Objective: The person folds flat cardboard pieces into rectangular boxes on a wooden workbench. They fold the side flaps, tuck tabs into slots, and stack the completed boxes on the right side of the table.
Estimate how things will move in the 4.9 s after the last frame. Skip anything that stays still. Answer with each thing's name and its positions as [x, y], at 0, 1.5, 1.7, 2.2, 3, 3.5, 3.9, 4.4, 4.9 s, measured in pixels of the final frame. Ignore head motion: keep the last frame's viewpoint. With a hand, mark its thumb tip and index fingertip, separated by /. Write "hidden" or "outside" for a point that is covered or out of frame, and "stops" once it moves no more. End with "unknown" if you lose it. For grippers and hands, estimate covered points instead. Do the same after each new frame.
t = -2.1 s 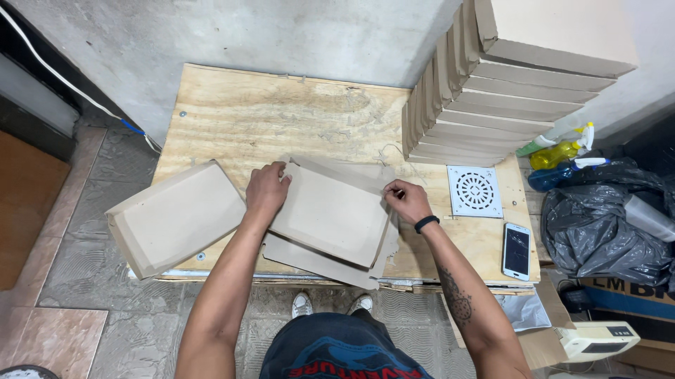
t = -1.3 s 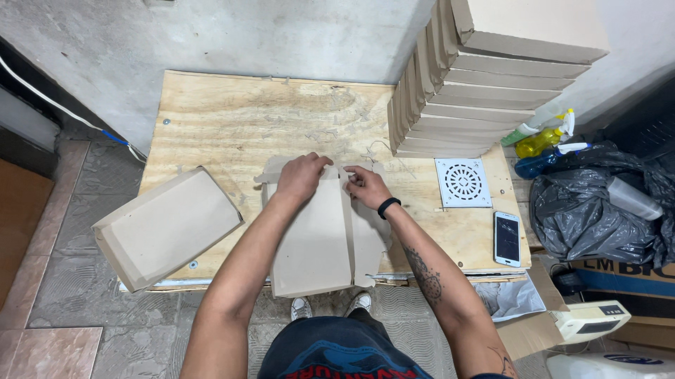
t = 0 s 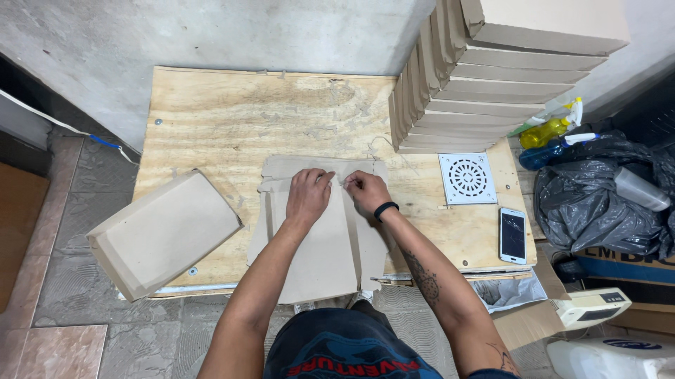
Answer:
folded cardboard box base: [314, 240] [308, 239] [309, 240] [302, 226] stops
left hand: [328, 183]/[333, 175] [322, 185]/[325, 183] [323, 185]/[326, 183] [280, 174]/[270, 155] [341, 181]/[345, 180] [339, 185]/[344, 181] stops
right hand: [349, 186]/[346, 182] [340, 183]/[334, 180] [337, 186]/[334, 180] [349, 181]/[344, 175] [361, 196]/[357, 180] [361, 194]/[357, 181] [363, 189]/[357, 183] [362, 193]/[356, 193] [357, 185]/[352, 185]

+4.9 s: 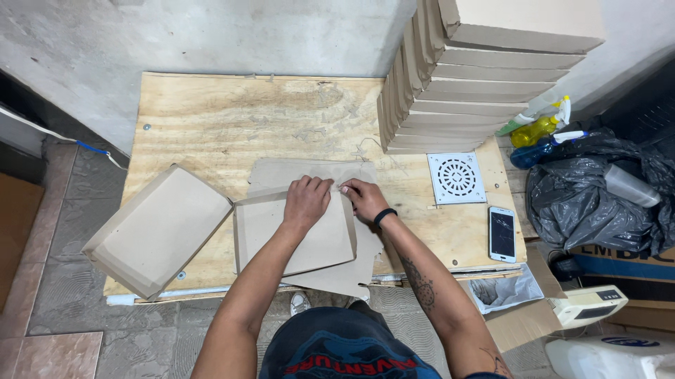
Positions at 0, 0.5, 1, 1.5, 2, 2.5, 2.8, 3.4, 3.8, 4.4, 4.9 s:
folded cardboard box base: [294, 231] [293, 231] [290, 232] [290, 231] [305, 205] [309, 205] [311, 212] [298, 214] [310, 218] stops
folded cardboard box lid: [158, 232] [158, 232] [158, 232] [158, 232] [158, 232] [158, 232] [158, 232] [166, 225] [168, 218] [265, 167] [333, 191]
left hand: [327, 190]/[330, 183] [326, 196]/[329, 196] [321, 192]/[325, 193] [322, 188]/[327, 177] [253, 176]/[251, 166] [254, 185]/[255, 178] [251, 196]/[250, 187] [120, 263]/[92, 264] [104, 267]/[103, 260] [175, 184]/[165, 171] [268, 199]/[271, 186]
right hand: [345, 188]/[341, 188] [343, 188]/[339, 186] [334, 189]/[332, 189] [334, 188]/[330, 185] [363, 181]/[359, 176] [361, 173]/[364, 165] [360, 178]/[363, 170] [320, 177]/[316, 172] [283, 194]/[278, 188] [354, 149]/[334, 147] [392, 200]/[396, 193]

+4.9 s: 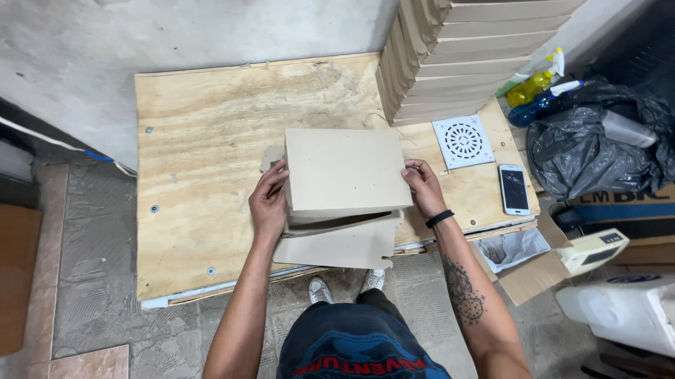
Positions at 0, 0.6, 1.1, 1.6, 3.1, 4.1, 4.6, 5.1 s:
folded cardboard box base: [340, 200] [340, 200] [329, 195] [338, 190] [340, 201] [340, 197] [338, 198] [321, 177]
folded cardboard box lid: [346, 171] [331, 179] [331, 182] [339, 183] [339, 200] [338, 198] [337, 198] [320, 169]
left hand: [287, 185]/[289, 172] [272, 199]/[276, 175] [268, 180]/[265, 163] [275, 159]/[281, 159] [293, 166]/[278, 172] [294, 159]/[277, 171] [290, 162]/[272, 175] [269, 165]/[254, 183]
right hand: [405, 172]/[406, 165] [388, 179]/[390, 168] [382, 172]/[384, 147] [384, 142]/[383, 130] [369, 141]/[371, 154] [369, 141]/[369, 155] [364, 142]/[369, 146] [380, 158]/[383, 151]

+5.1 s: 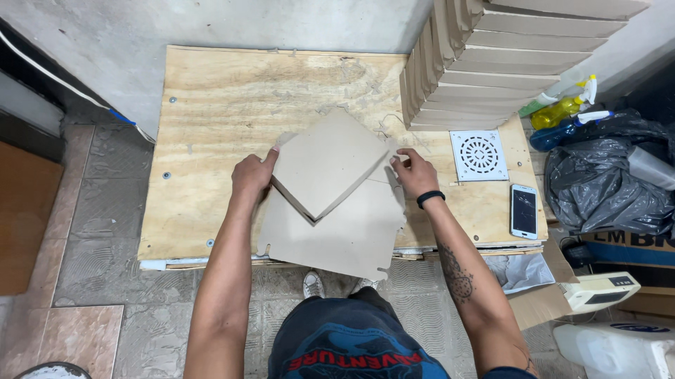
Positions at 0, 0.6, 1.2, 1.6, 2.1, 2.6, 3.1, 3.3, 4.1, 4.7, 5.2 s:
left hand: [281, 149]/[264, 166] [296, 192]/[286, 211] [344, 212]/[348, 179] [348, 208]/[351, 182] [339, 205]/[353, 170] [346, 214]/[358, 183] [343, 215]/[352, 192] [311, 212]/[295, 200] [309, 208]/[302, 217] [308, 210]/[305, 219] [316, 203]/[311, 212]
right hand: [392, 159]/[396, 154] [371, 187]/[375, 175] [367, 202]/[368, 191] [367, 199]/[369, 189] [367, 197]/[369, 191] [364, 200]/[368, 193] [371, 188]/[369, 183] [371, 187]/[370, 184] [373, 188]/[368, 188] [371, 190]/[368, 189] [377, 184]/[371, 185]

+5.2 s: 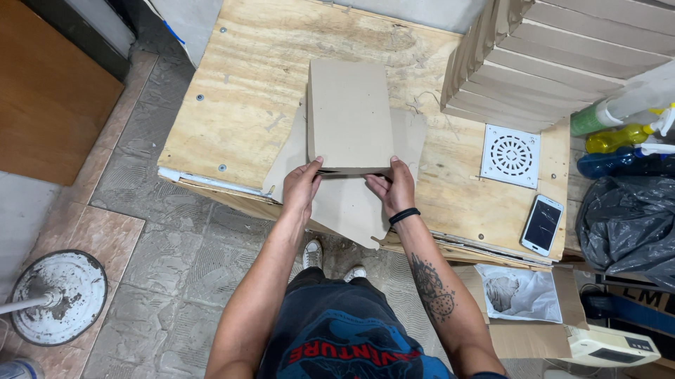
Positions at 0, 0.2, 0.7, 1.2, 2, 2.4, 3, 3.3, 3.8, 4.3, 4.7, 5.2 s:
folded cardboard box lid: [350, 115] [348, 120] [349, 123] [350, 122] [367, 114] [359, 97] [368, 98] [369, 86] [392, 41] outside outside outside
left hand: [324, 156]/[319, 165] [323, 156]/[315, 166] [318, 162]/[302, 160] [316, 154]/[298, 149] [324, 134]/[320, 127] [304, 106]/[301, 96] [313, 82]/[313, 71] [313, 72]/[314, 62] [321, 48]/[317, 43] outside outside outside
right hand: [392, 158]/[386, 159] [393, 157]/[386, 160] [391, 162]/[388, 160] [372, 173]/[376, 164] [413, 136]/[411, 146] [404, 137]/[401, 143] [426, 105]/[419, 112] [430, 92]/[423, 102] [419, 107]/[475, 58] [588, 50]/[663, 14] outside outside

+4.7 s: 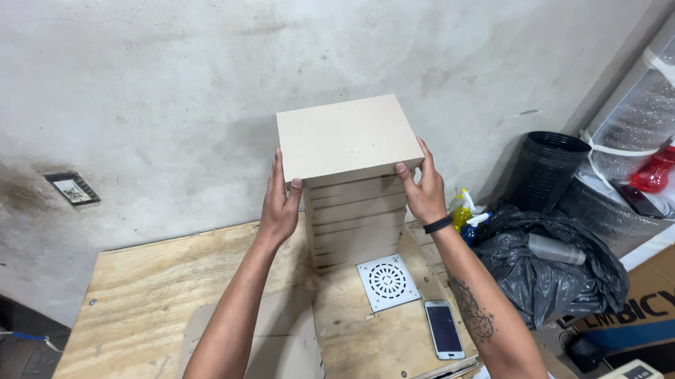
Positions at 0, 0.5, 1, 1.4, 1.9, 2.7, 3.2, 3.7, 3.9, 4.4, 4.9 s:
flat die-cut cardboard sheet: [253, 363] [253, 363] [253, 363] [253, 363] [253, 363] [245, 375] [249, 357] [245, 349] [244, 352] [245, 360] [250, 362]
left hand: [299, 175]/[279, 151] [312, 156]/[297, 138] [311, 163]/[302, 147] [304, 172]/[284, 152] [224, 303]/[205, 289] [231, 337]/[238, 312] [255, 307]/[245, 295] [255, 309]/[245, 297] [255, 312]/[247, 302] [246, 319]/[245, 303] [247, 323]/[248, 311]
right hand: [398, 164]/[420, 138] [397, 147]/[415, 123] [402, 155]/[404, 138] [407, 162]/[416, 141] [380, 247]/[384, 229] outside outside/[261, 375] outside/[267, 356] outside/[267, 361] outside/[265, 364] [277, 311]/[276, 292]

